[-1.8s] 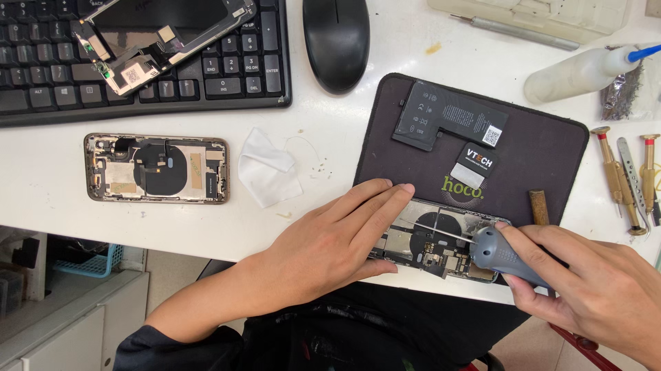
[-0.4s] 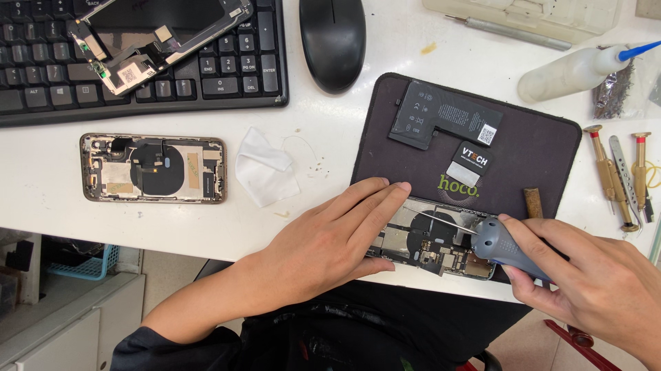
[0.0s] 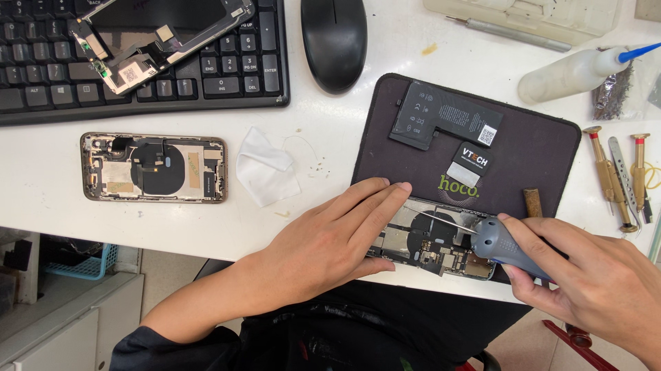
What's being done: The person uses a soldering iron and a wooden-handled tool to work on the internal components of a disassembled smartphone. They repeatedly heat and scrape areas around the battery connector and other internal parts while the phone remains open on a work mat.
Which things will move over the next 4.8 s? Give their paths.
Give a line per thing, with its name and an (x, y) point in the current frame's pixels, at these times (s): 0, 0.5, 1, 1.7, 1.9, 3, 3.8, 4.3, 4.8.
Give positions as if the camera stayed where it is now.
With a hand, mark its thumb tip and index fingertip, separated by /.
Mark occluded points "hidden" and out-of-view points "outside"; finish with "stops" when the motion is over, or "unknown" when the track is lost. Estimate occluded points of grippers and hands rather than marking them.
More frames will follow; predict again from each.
gray electric rotary tool with thin metal rod: (509, 247) (510, 249) (511, 247) (510, 247) (509, 246) (505, 243) (516, 343) outside (509, 370)
right hand: (510, 276)/(501, 221) (513, 278)/(500, 222) (512, 271)/(504, 218) (514, 274)/(502, 222) (513, 274)/(502, 220) (510, 268)/(501, 215) (512, 350)/(523, 303) outside/(506, 361) outside/(504, 344)

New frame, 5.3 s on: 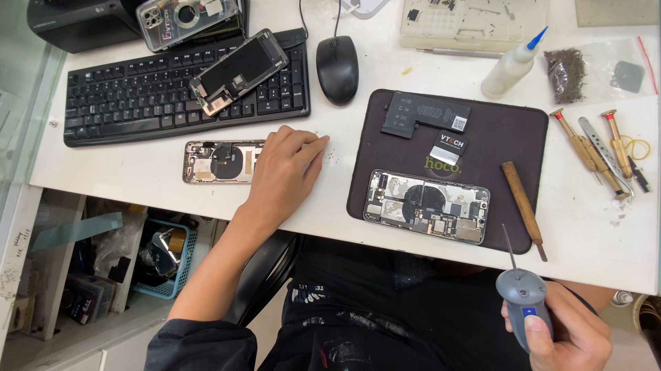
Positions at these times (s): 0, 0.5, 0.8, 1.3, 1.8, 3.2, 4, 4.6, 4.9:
gray electric rotary tool with thin metal rod: (525, 302) (517, 255) (495, 218) stops
left hand: (321, 154)/(327, 139) (388, 233)/(389, 158) (387, 224)/(387, 151) (382, 222)/(383, 151) stops
right hand: (530, 307)/(520, 288) (521, 268)/(518, 227) (503, 235)/(487, 194) (505, 239)/(484, 195) (508, 244)/(486, 201) stops

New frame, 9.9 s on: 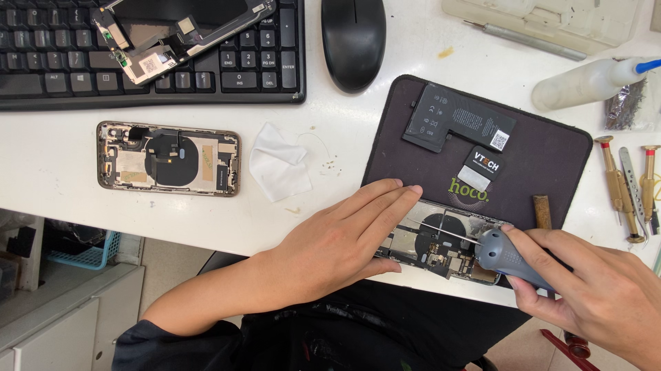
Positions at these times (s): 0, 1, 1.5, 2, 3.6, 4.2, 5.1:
gray electric rotary tool with thin metal rod: (512, 259) (515, 257) (514, 257) (514, 256) (512, 263) (513, 264) (643, 275)
opened smartphone chassis with logic board: (440, 240) (439, 241) (439, 239) hidden hidden (440, 240) (453, 254)
right hand: (518, 285)/(504, 230) (519, 283)/(507, 227) (521, 283)/(507, 226) (520, 281)/(509, 226) (517, 291)/(503, 231) (516, 289)/(508, 234) (622, 291)/(649, 270)

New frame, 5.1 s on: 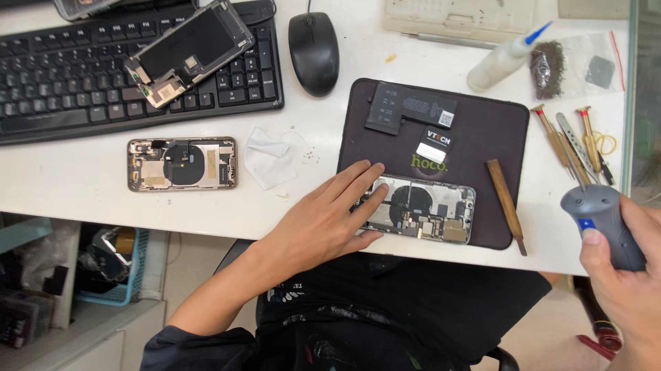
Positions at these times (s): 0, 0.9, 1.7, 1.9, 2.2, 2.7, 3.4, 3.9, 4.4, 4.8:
gray electric rotary tool with thin metal rod: (604, 222) (564, 214) (578, 211) stops
opened smartphone chassis with logic board: (415, 209) (428, 218) (417, 202) (419, 201) (416, 199) (408, 198) (433, 217) (480, 219) (448, 202) (446, 197)
wooden-handled scraper: (506, 204) (506, 204) (510, 194) (533, 200) (536, 229) (512, 253) (554, 258) (567, 242) (534, 225) (533, 227)
left hand: (378, 236)/(379, 187) (387, 240)/(394, 175) (381, 234)/(381, 159) (383, 235)/(384, 157) (380, 236)/(378, 158) (374, 236)/(378, 164) (471, 308)/(440, 236) (455, 247)/(488, 170) (436, 244)/(435, 163) (436, 237)/(430, 158)
right hand: (586, 236)/(605, 214) (560, 221)/(592, 202) (517, 208)/(527, 194) (541, 221)/(550, 209) (521, 224)/(542, 215) (478, 231)/(551, 235) (535, 247)/(595, 245) (540, 237)/(645, 237) (506, 213)/(592, 202) (503, 208)/(584, 194)

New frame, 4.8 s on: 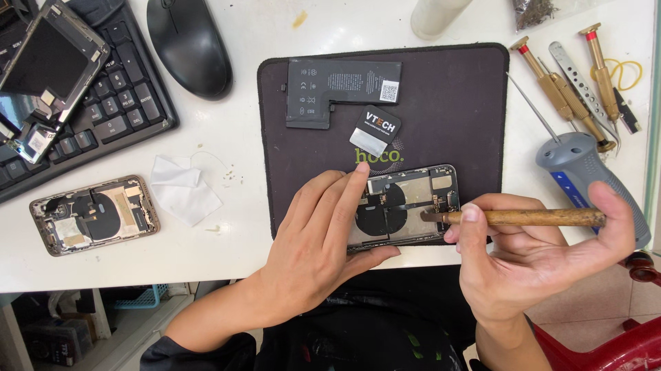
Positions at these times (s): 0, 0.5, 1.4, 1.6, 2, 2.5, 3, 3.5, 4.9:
opened smartphone chassis with logic board: (393, 208) (386, 209) (382, 209) (381, 210) (382, 211) (380, 211) (378, 213) stops
wooden-handled scraper: (518, 217) (513, 220) (511, 220) (514, 220) (520, 223) (510, 225) (518, 232) (516, 231) (509, 222)
right hand: (473, 206)/(578, 185) (465, 204)/(556, 194) (467, 208)/(564, 197) (469, 206)/(569, 195) (476, 210)/(577, 200) (470, 206)/(560, 206) (474, 212)/(568, 213) (474, 209)/(568, 212) (466, 205)/(555, 200)

